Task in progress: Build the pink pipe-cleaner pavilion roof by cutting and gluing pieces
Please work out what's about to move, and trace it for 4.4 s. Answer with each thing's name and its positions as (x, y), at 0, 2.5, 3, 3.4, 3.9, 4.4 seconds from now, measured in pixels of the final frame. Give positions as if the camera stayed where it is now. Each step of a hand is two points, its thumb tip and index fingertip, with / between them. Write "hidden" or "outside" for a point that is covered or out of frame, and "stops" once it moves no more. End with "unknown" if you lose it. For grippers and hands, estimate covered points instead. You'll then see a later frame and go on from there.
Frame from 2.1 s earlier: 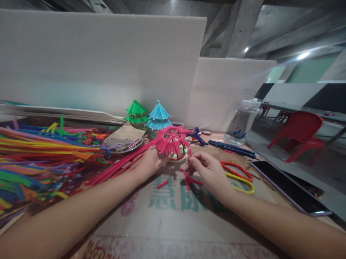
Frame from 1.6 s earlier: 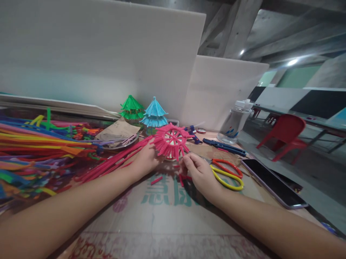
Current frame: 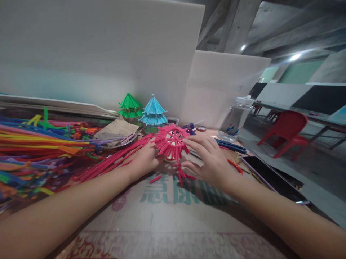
left hand: (170, 154)/(175, 146) (168, 153)/(166, 151) (164, 149)/(161, 151) unknown
right hand: (182, 163)/(183, 144) (191, 154)/(190, 146) (183, 162)/(182, 162) stops

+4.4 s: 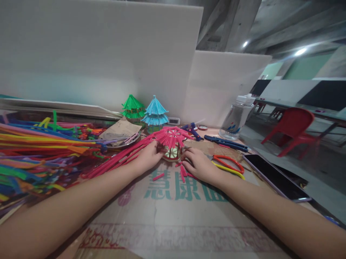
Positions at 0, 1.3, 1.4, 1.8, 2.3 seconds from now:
right hand: (184, 162)/(182, 161) (184, 162)/(182, 162) (184, 162)/(182, 162) (193, 150)/(191, 151) (195, 134)/(195, 128)

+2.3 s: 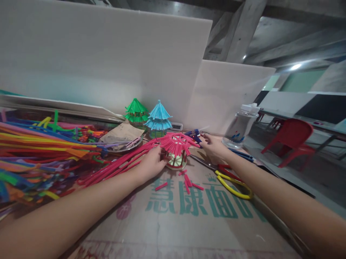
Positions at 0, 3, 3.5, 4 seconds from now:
blue hot glue gun: (196, 137) (213, 171) stops
left hand: (169, 157)/(164, 158) (163, 156)/(168, 149) stops
right hand: (198, 141)/(198, 135) (203, 176)/(203, 168) stops

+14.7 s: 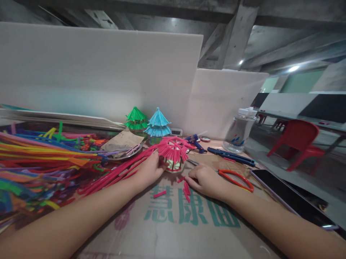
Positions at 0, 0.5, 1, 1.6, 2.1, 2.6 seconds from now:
right hand: (186, 178)/(193, 185) (186, 177)/(193, 184) (188, 171)/(190, 174) (188, 173)/(190, 174) (189, 174)/(190, 175) (196, 159)/(202, 168)

